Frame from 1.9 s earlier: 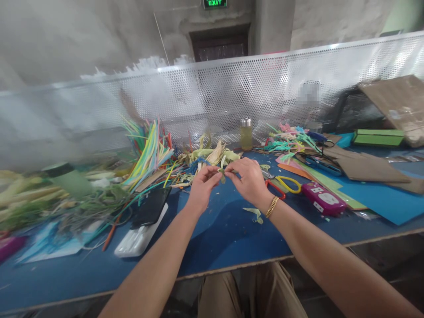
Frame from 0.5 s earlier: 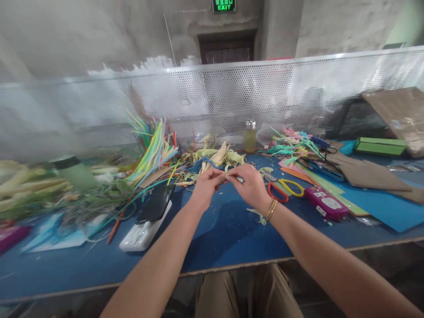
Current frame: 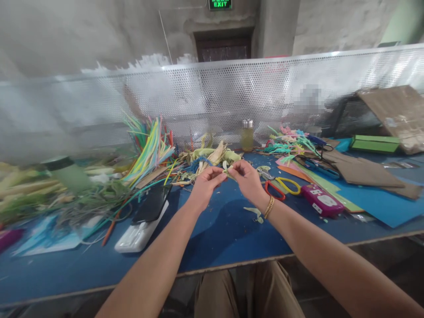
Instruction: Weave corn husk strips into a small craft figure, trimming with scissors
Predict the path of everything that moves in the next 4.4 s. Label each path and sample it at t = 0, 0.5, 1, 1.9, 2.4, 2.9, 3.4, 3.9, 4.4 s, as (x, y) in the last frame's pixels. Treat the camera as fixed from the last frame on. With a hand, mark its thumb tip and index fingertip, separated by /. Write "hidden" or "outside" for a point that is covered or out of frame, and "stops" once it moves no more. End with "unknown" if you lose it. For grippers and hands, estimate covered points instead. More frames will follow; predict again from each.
woven corn husk strips: (225, 170) (225, 171) (223, 174) (221, 174) (219, 175) (220, 178) (221, 180) (224, 173) (224, 172)
left hand: (229, 176)/(224, 174) (229, 177)/(225, 175) (225, 172)/(218, 174) (222, 170)/(213, 173) (220, 171)/(211, 174) (223, 176)/(216, 173) (224, 175)/(216, 174) (226, 174)/(220, 172) (228, 176)/(222, 173)
right hand: (229, 169)/(233, 173) (229, 170)/(233, 175) (225, 173)/(227, 176) (230, 177)/(225, 178) (228, 179)/(222, 178) (228, 179)/(217, 177) (225, 179)/(221, 177) (227, 173)/(230, 177) (225, 170)/(230, 177)

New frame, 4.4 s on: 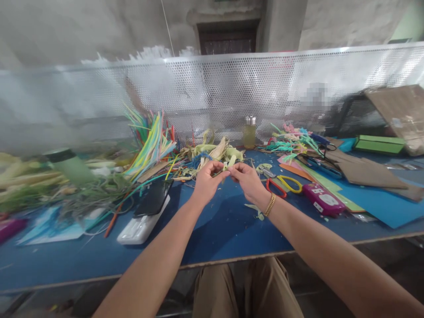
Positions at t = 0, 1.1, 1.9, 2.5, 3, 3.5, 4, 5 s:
right hand: (228, 167)/(232, 173) (234, 164)/(231, 166) (237, 168)/(232, 173) (231, 164)/(228, 172) (229, 168)/(231, 169) (230, 169)/(231, 175) stops

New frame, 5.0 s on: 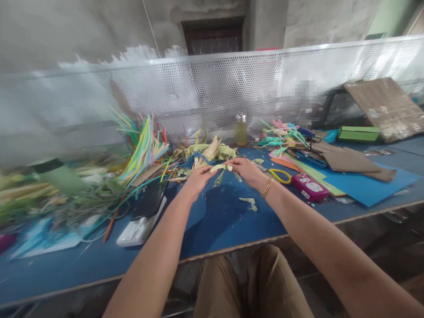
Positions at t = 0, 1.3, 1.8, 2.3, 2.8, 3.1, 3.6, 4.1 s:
woven corn husk strips: (223, 168) (218, 172) (219, 169) (219, 169) (213, 168) (213, 166) (216, 167) (217, 167)
right hand: (225, 167)/(225, 167) (220, 169)/(227, 175) (223, 169)/(223, 171) (222, 170)/(223, 170) (223, 170)/(220, 164) (222, 171)/(220, 166) (224, 165)/(221, 166) (222, 168)/(222, 170)

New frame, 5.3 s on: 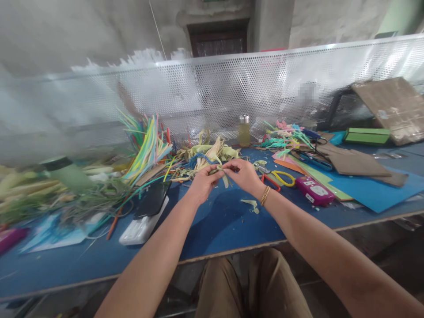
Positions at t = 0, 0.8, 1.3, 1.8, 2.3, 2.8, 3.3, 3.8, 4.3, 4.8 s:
woven corn husk strips: (221, 170) (219, 168) (213, 165) (212, 164) (222, 168) (221, 169) (218, 169) (222, 170) (224, 169) (224, 167)
left hand: (226, 173)/(221, 169) (223, 169)/(218, 170) (221, 171)/(216, 171) (220, 171)/(215, 169) (225, 172)/(222, 171) (223, 170)/(219, 169) (219, 169)/(212, 169) (224, 175)/(221, 175) (225, 174)/(224, 171) (225, 172)/(222, 167)
right hand: (225, 170)/(223, 170) (224, 173)/(223, 169) (217, 179)/(217, 181) (216, 181)/(217, 185) (225, 166)/(227, 168) (224, 166)/(225, 166) (226, 172)/(223, 170) (224, 167)/(223, 169) (226, 166)/(230, 168) (228, 163)/(234, 166)

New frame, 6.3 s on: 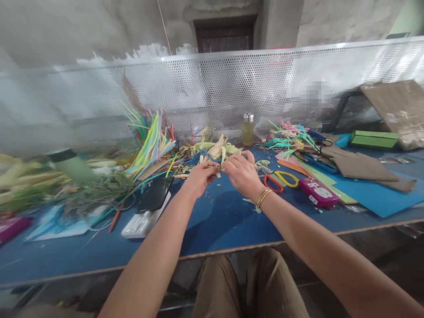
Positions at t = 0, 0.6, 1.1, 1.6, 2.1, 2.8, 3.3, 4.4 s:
right hand: (225, 168)/(223, 173) (228, 166)/(231, 169) (229, 161)/(230, 162) (231, 165)/(231, 161) (240, 163)/(233, 159) (225, 166)/(227, 166) (230, 164)/(230, 164) (234, 159)/(243, 146)

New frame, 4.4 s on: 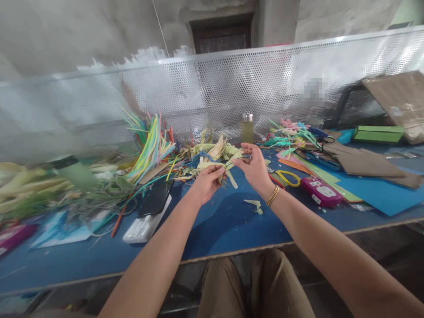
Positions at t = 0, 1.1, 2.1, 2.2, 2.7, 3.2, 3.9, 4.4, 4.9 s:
left hand: (228, 170)/(224, 170) (228, 170)/(226, 171) (225, 170)/(222, 171) (226, 170)/(222, 171) (225, 169)/(222, 170) (229, 172)/(226, 171) (225, 167)/(220, 174) (224, 167)/(220, 172) (222, 173)/(217, 176)
right hand: (233, 160)/(242, 147) (233, 162)/(238, 152) (223, 172)/(222, 175) (222, 172)/(223, 174) (226, 168)/(229, 172) (226, 165)/(231, 171) (228, 166)/(229, 162) (227, 169)/(228, 170) (227, 169)/(224, 172)

